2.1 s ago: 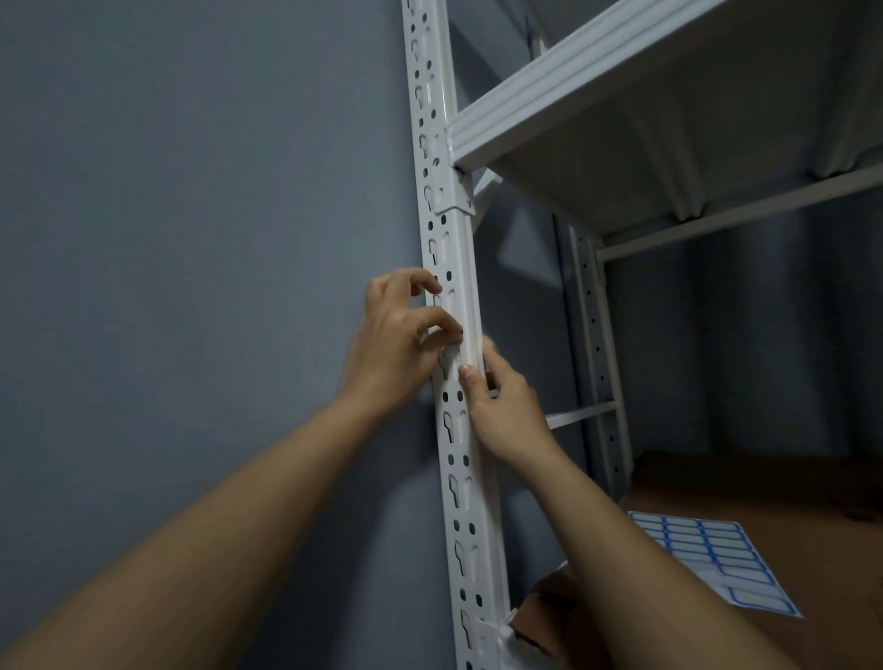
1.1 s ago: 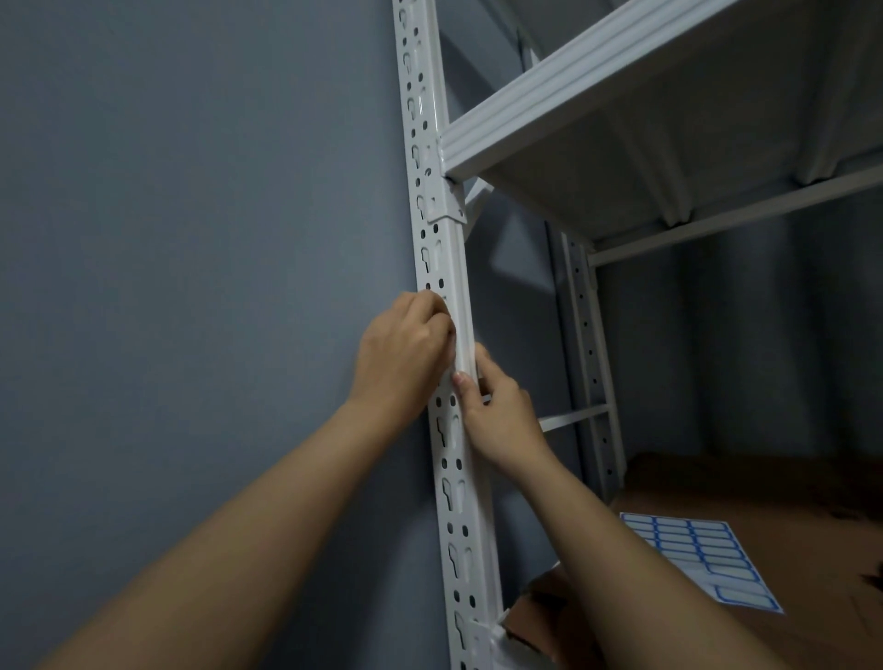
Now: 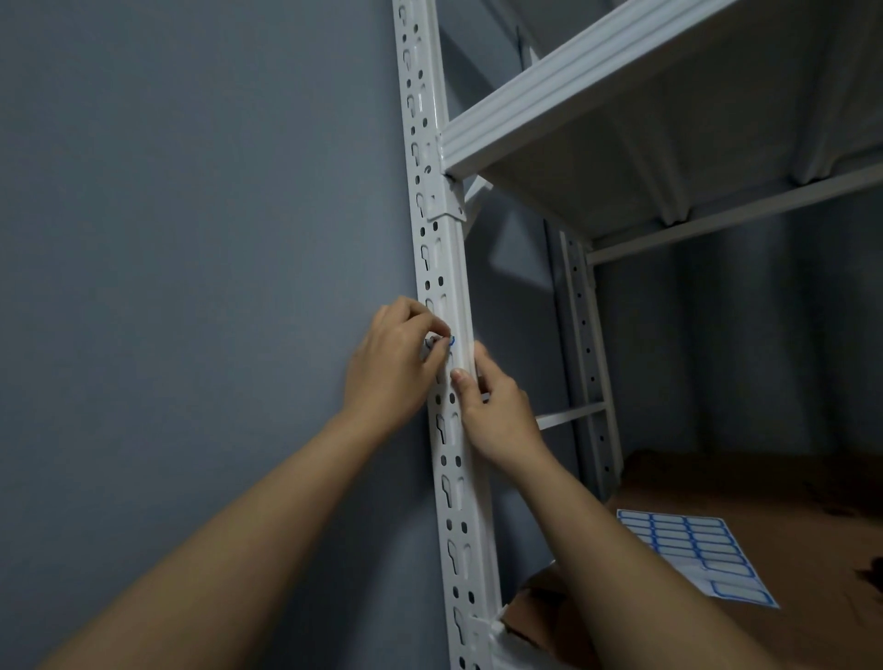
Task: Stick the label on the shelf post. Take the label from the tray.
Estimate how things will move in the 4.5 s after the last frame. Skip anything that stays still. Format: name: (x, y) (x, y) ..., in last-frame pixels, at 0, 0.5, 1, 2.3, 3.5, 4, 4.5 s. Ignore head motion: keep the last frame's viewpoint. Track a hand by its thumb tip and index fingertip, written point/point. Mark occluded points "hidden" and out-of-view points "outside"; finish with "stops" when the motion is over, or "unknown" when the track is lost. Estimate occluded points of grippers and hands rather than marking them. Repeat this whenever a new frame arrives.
left hand: (446, 332)/(446, 331) (440, 326)/(428, 335) (438, 328)/(428, 336) (480, 394)/(462, 412) (869, 472)/outside outside outside
right hand: (453, 368)/(460, 336) (454, 368)/(461, 338) (455, 367)/(463, 338) (518, 421)/(508, 410) outside outside outside

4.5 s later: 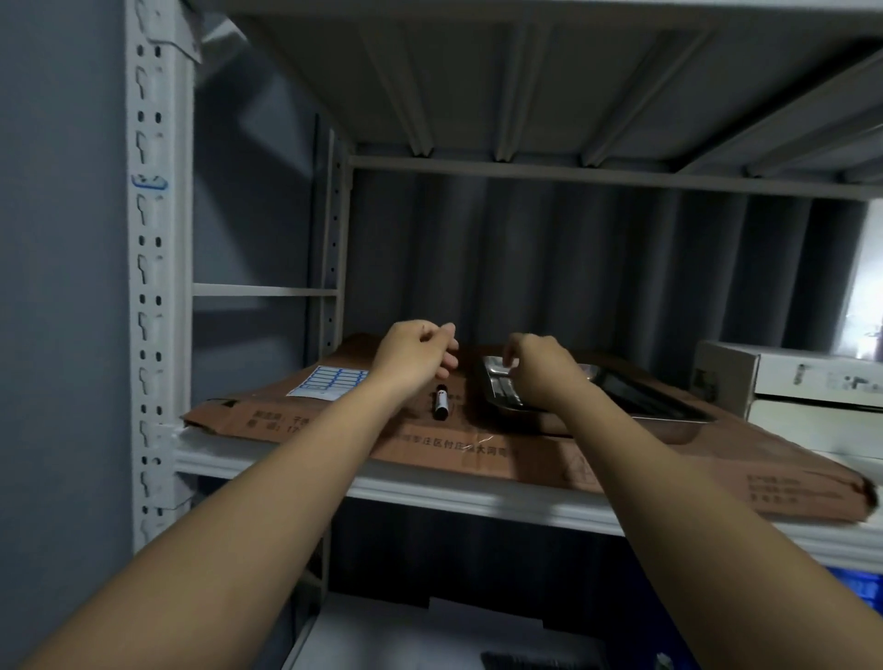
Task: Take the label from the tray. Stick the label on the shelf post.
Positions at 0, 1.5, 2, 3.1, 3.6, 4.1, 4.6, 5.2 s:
left hand: (449, 321)/(457, 345) (154, 207)/(143, 178) (114, 173)/(128, 174) (121, 169)/(127, 185) (118, 169)/(128, 186) (121, 175)/(127, 186) (113, 168)/(121, 180) (126, 190)/(138, 184)
right hand: (515, 368)/(510, 360) (170, 188)/(165, 158) (166, 186)/(153, 148) (164, 185)/(165, 153) (163, 186)/(158, 158) (148, 178)/(151, 148) (147, 180)/(179, 142) (117, 161)/(99, 157)

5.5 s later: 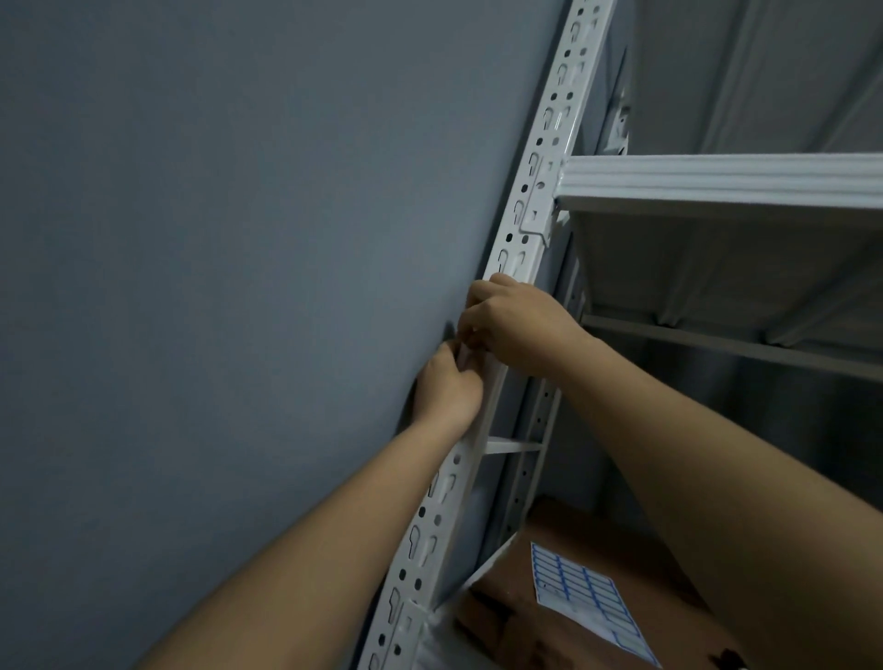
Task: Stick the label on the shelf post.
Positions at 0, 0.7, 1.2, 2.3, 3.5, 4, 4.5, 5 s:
small blue and white label scrap: hidden hidden hidden hidden hidden (525, 347) (572, 387) (629, 431)
left hand: (470, 352)/(473, 346) (474, 347)/(480, 338) (467, 355)/(482, 340) (478, 345)/(480, 336) (476, 350)/(476, 345) (498, 328)/(503, 338) (561, 384)/(570, 380) (624, 417)/(632, 407)
right hand: (471, 325)/(457, 324) (483, 332)/(471, 333) (486, 334)/(473, 340) (503, 344)/(489, 348) (530, 370)/(522, 366) (542, 343)/(531, 339) (590, 383)/(587, 374) (634, 431)/(639, 420)

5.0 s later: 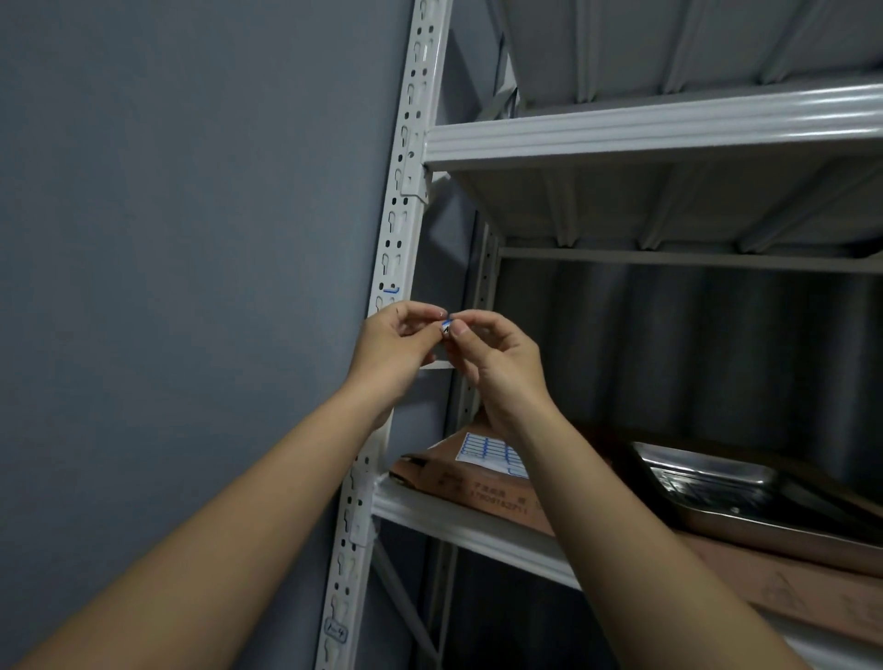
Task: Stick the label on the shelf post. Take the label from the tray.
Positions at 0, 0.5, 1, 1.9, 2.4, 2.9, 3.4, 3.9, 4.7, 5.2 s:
left hand: (447, 319)/(447, 311) (456, 309)/(454, 306) (454, 331)/(443, 314) (632, 399)/(651, 415) (642, 413)/(669, 426) (632, 418)/(653, 428) (610, 414)/(628, 424) (600, 412)/(628, 419) (553, 394)/(555, 402) (380, 344)/(385, 345)
right hand: (450, 325)/(448, 318) (459, 324)/(469, 313) (461, 343)/(457, 330) (720, 443)/(709, 440) (678, 453)/(677, 449) (662, 430)/(652, 423) (630, 426)/(625, 420) (681, 455)/(687, 458) (637, 432)/(621, 423) (437, 359)/(435, 351)

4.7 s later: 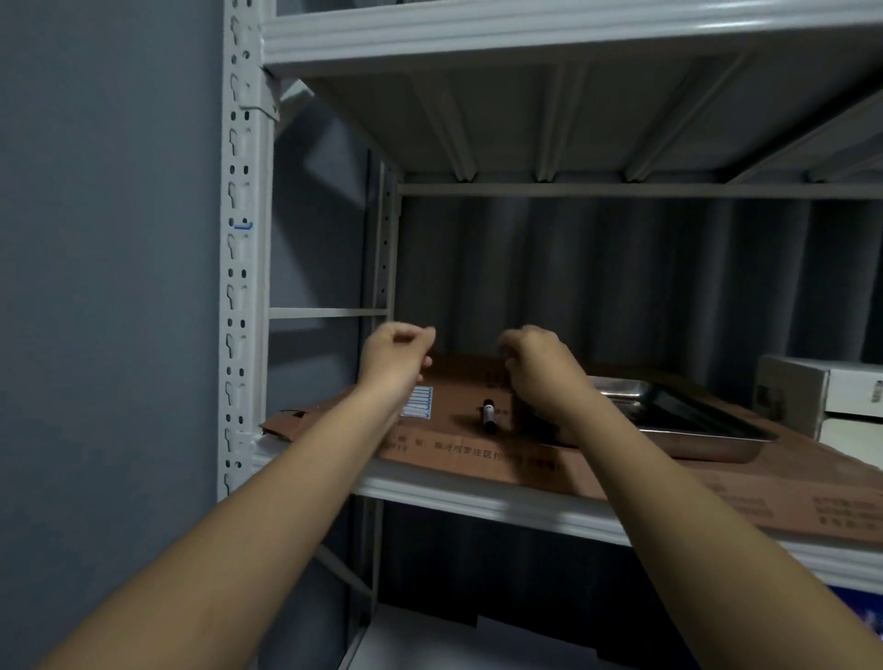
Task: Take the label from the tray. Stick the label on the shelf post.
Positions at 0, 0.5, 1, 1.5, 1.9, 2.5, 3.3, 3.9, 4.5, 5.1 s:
left hand: (426, 327)/(426, 335) (226, 287)/(229, 288) (222, 230)/(237, 225) (238, 218)/(241, 225) (240, 215)/(242, 224) (242, 220)/(244, 229) (244, 215)/(242, 227) (242, 219)/(246, 228) (242, 213)/(237, 223) (228, 220)/(237, 214)
right hand: (511, 357)/(499, 351) (300, 300)/(300, 292) (247, 254)/(246, 227) (246, 249)/(253, 222) (250, 251)/(251, 223) (243, 251)/(259, 224) (249, 252)/(263, 222) (250, 253)/(268, 221) (254, 250)/(275, 217) (254, 234)/(268, 207)

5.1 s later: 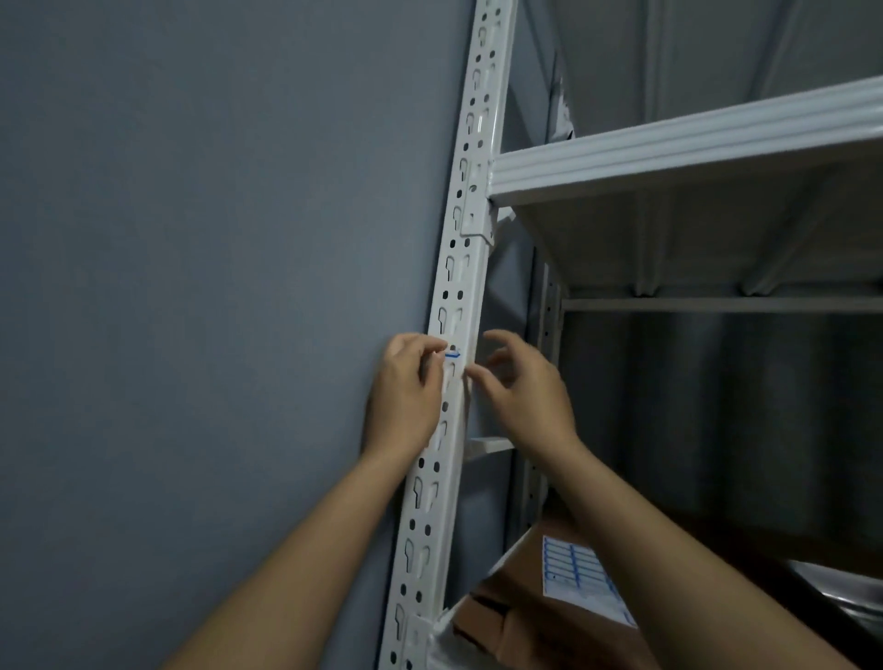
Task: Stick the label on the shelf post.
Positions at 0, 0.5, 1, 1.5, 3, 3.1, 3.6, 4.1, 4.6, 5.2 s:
left hand: (439, 349)/(447, 341) (441, 349)/(452, 356) (442, 346)/(457, 355) (440, 345)/(452, 354) (438, 349)/(452, 352) (438, 349)/(445, 349) (438, 347)/(443, 349) (439, 349)/(441, 354) (438, 349)/(442, 352) (436, 345)/(455, 358)
right hand: (464, 364)/(478, 333) (456, 340)/(454, 333) (441, 340)/(445, 337) (444, 342)/(453, 338) (458, 341)/(458, 343) (456, 343)/(453, 341) (451, 344)/(457, 345) (458, 348)/(457, 349) (458, 334)/(453, 329) (450, 342)/(445, 340)

